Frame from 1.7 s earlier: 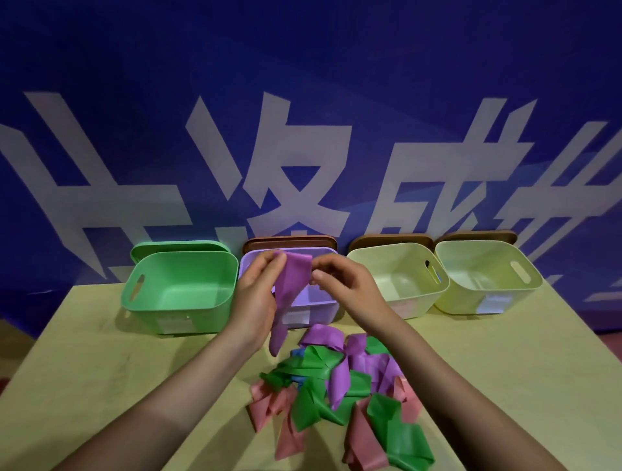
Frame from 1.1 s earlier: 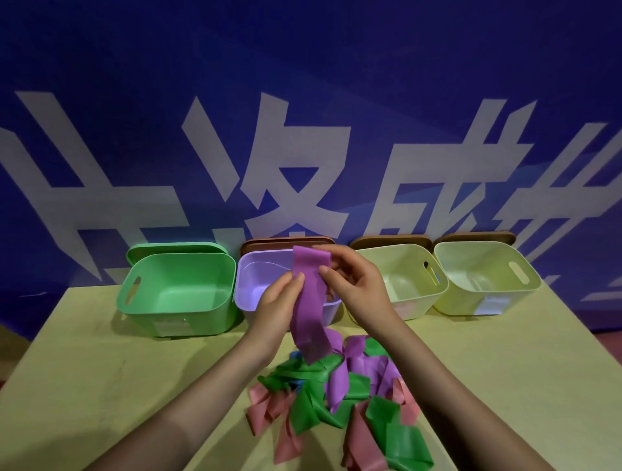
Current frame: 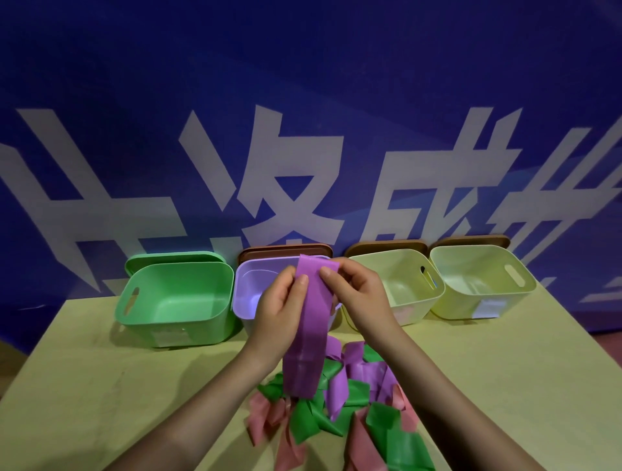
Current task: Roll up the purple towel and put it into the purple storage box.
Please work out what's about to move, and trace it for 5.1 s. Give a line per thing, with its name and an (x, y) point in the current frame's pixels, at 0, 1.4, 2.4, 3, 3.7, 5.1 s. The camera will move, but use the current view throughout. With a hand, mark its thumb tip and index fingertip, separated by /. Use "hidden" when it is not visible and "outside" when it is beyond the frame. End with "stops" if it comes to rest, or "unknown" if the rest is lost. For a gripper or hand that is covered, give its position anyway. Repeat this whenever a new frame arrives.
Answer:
purple elastic band (towel): (311, 320) (319, 307) (313, 321) (319, 323) (310, 324) (313, 325)
left hand: (304, 275)/(318, 279) (312, 280)/(327, 281) (305, 279)/(326, 283) (312, 282)/(327, 287) (305, 279)/(321, 281) (306, 290)/(320, 296)
right hand: (320, 270)/(313, 270) (333, 271)/(313, 257) (334, 271)/(313, 277) (336, 268)/(314, 269) (319, 281)/(312, 273) (318, 294)/(316, 301)

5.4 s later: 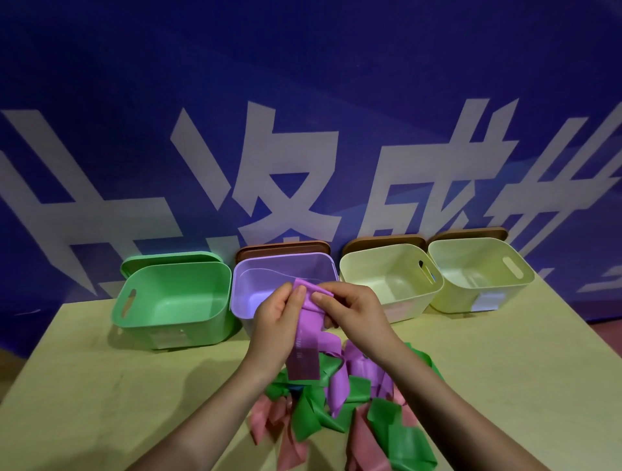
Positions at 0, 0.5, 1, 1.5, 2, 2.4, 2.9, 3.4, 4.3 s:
purple elastic band (towel): (307, 325) (309, 328) (312, 324) (317, 317) (325, 312) (318, 309) (314, 326) (318, 331) (318, 319)
left hand: (301, 286)/(312, 298) (303, 289)/(315, 293) (305, 302)/(318, 298) (312, 298)/(317, 292) (318, 295)/(329, 290) (312, 287)/(318, 289) (303, 282)/(328, 296) (305, 297)/(329, 299) (312, 290)/(316, 295)
right hand: (313, 294)/(306, 296) (317, 294)/(306, 284) (325, 302)/(306, 286) (326, 293)/(324, 298) (348, 274)/(322, 300) (326, 290)/(320, 306) (326, 297)/(318, 292) (331, 305)/(315, 280) (323, 297)/(322, 301)

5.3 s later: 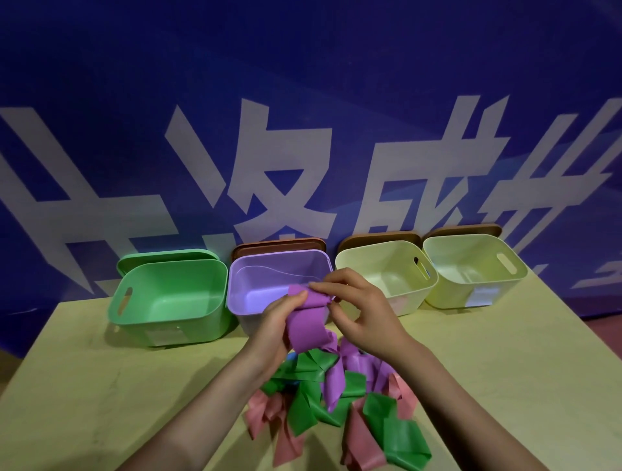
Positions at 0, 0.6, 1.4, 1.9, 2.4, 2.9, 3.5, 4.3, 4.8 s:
purple elastic band (towel): (308, 315) (309, 308) (309, 312) (313, 303) (310, 296) (305, 298) (310, 303) (278, 290) (258, 282)
left hand: (311, 290)/(320, 292) (301, 291)/(314, 296) (306, 286)/(321, 296) (308, 301)/(315, 306) (306, 300)/(321, 315) (301, 299)/(312, 295) (299, 302)/(305, 294) (273, 296)/(279, 291) (236, 270)/(231, 264)
right hand: (331, 298)/(312, 281) (313, 297)/(313, 301) (321, 297)/(310, 282) (325, 292)/(318, 281) (322, 298)/(316, 288) (309, 296)/(319, 271) (312, 296)/(312, 300) (278, 289)/(284, 289) (264, 285)/(266, 284)

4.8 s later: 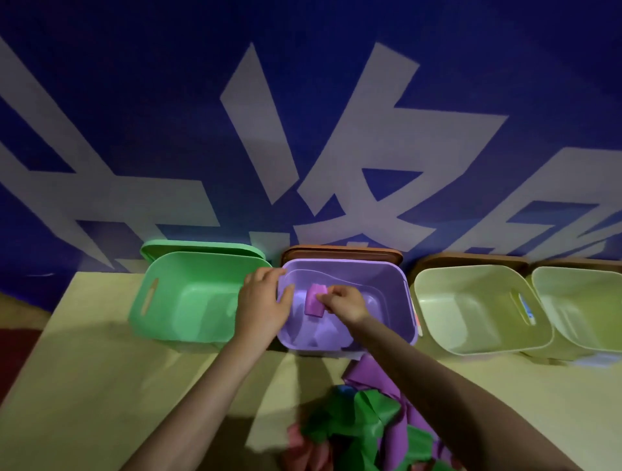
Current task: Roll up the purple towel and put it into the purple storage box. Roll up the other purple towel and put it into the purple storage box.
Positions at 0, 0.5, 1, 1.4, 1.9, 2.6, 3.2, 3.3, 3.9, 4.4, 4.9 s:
purple elastic band (towel): (315, 300) (297, 302) stops
purple elastic band (towel): (395, 435) (395, 435) (395, 435) (395, 435) (395, 435) (395, 435) (393, 422) (391, 421) (421, 400) (533, 400) (439, 392)
green elastic band (towel): (358, 413) (358, 413) (358, 413) (358, 413) (358, 413) (358, 413) (363, 406) (362, 406) (356, 386) (340, 400) (322, 405)
left hand: (290, 285)/(282, 271) (279, 281)/(280, 262) (279, 280)/(280, 264) (279, 277)/(275, 258) (284, 294)/(274, 270) (326, 422)/(336, 418) (353, 410)/(340, 420) (353, 408)/(336, 420) (343, 391)/(343, 409) (355, 362)/(367, 378) (415, 374)/(444, 387)
right hand: (319, 300)/(325, 305) (301, 298)/(300, 302) (303, 293)/(316, 295) (311, 292)/(318, 292) (337, 289)/(339, 301) (390, 388)/(391, 419) (384, 439)/(392, 417) (392, 437)/(389, 420) (439, 389)/(430, 395) (541, 347)/(551, 351) (468, 391)/(468, 349)

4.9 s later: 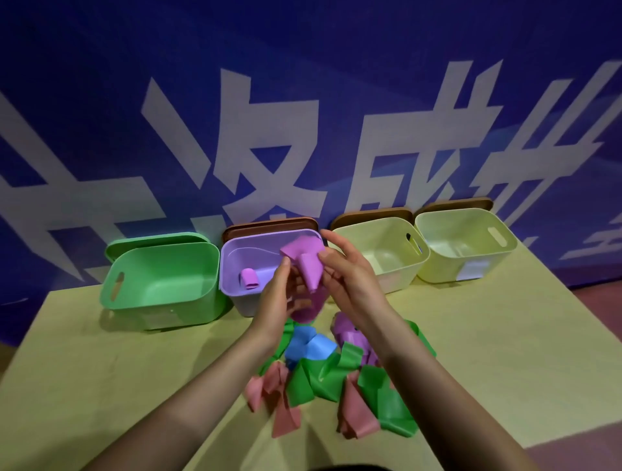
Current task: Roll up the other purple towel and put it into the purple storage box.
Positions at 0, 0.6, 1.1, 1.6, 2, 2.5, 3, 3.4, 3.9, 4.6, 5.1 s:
purple elastic band (towel): (308, 267) (322, 289) (336, 316) (336, 342) (341, 346) (330, 339) (329, 348) (317, 337) (307, 347) (305, 336) (297, 334)
left hand: (289, 257)/(312, 264) (311, 270)/(317, 271) (333, 294)/(332, 294) (326, 333)/(326, 335) (325, 332)/(333, 346) (316, 326)/(328, 327) (306, 327)/(331, 328) (299, 327)/(304, 329) (278, 318)/(285, 329) (253, 326)/(258, 333) (237, 322)/(240, 329)
right hand: (318, 256)/(317, 234) (331, 281)/(331, 283) (341, 298)/(341, 301) (340, 320)/(341, 328) (348, 330)/(345, 329) (334, 351)/(320, 346) (333, 340)/(328, 331) (340, 337)/(338, 335) (332, 332)/(334, 338) (353, 330)/(352, 305) (341, 331)/(341, 321)

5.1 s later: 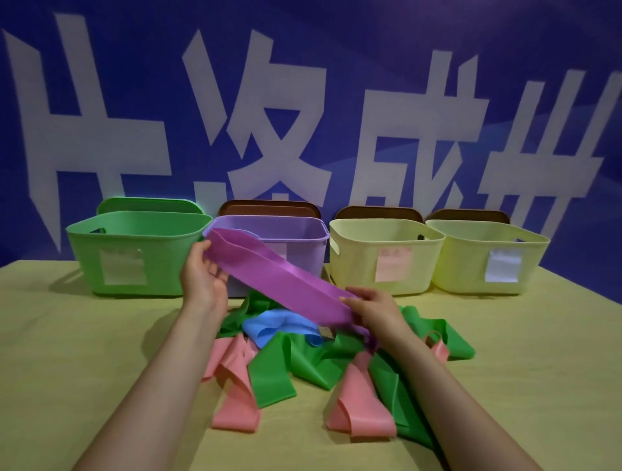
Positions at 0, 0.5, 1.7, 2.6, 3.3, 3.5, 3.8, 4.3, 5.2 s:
purple elastic band (towel): (282, 282) (277, 269) (294, 278) (327, 286) (298, 276) (281, 279) (261, 293) (274, 330) (317, 317)
left hand: (211, 242)/(212, 243) (200, 247)/(205, 243) (215, 244)/(213, 249) (323, 248)/(311, 236) (273, 227)/(274, 227) (228, 225)/(225, 227) (179, 235)/(179, 240) (254, 239)/(260, 234) (320, 259)/(331, 256)
right hand: (340, 300)/(341, 293) (345, 290)/(342, 294) (369, 255)/(343, 277) (313, 293)/(316, 295) (307, 294)/(307, 300) (305, 306)/(307, 305) (309, 315)/(318, 322) (324, 286)/(319, 296) (341, 267)/(346, 281)

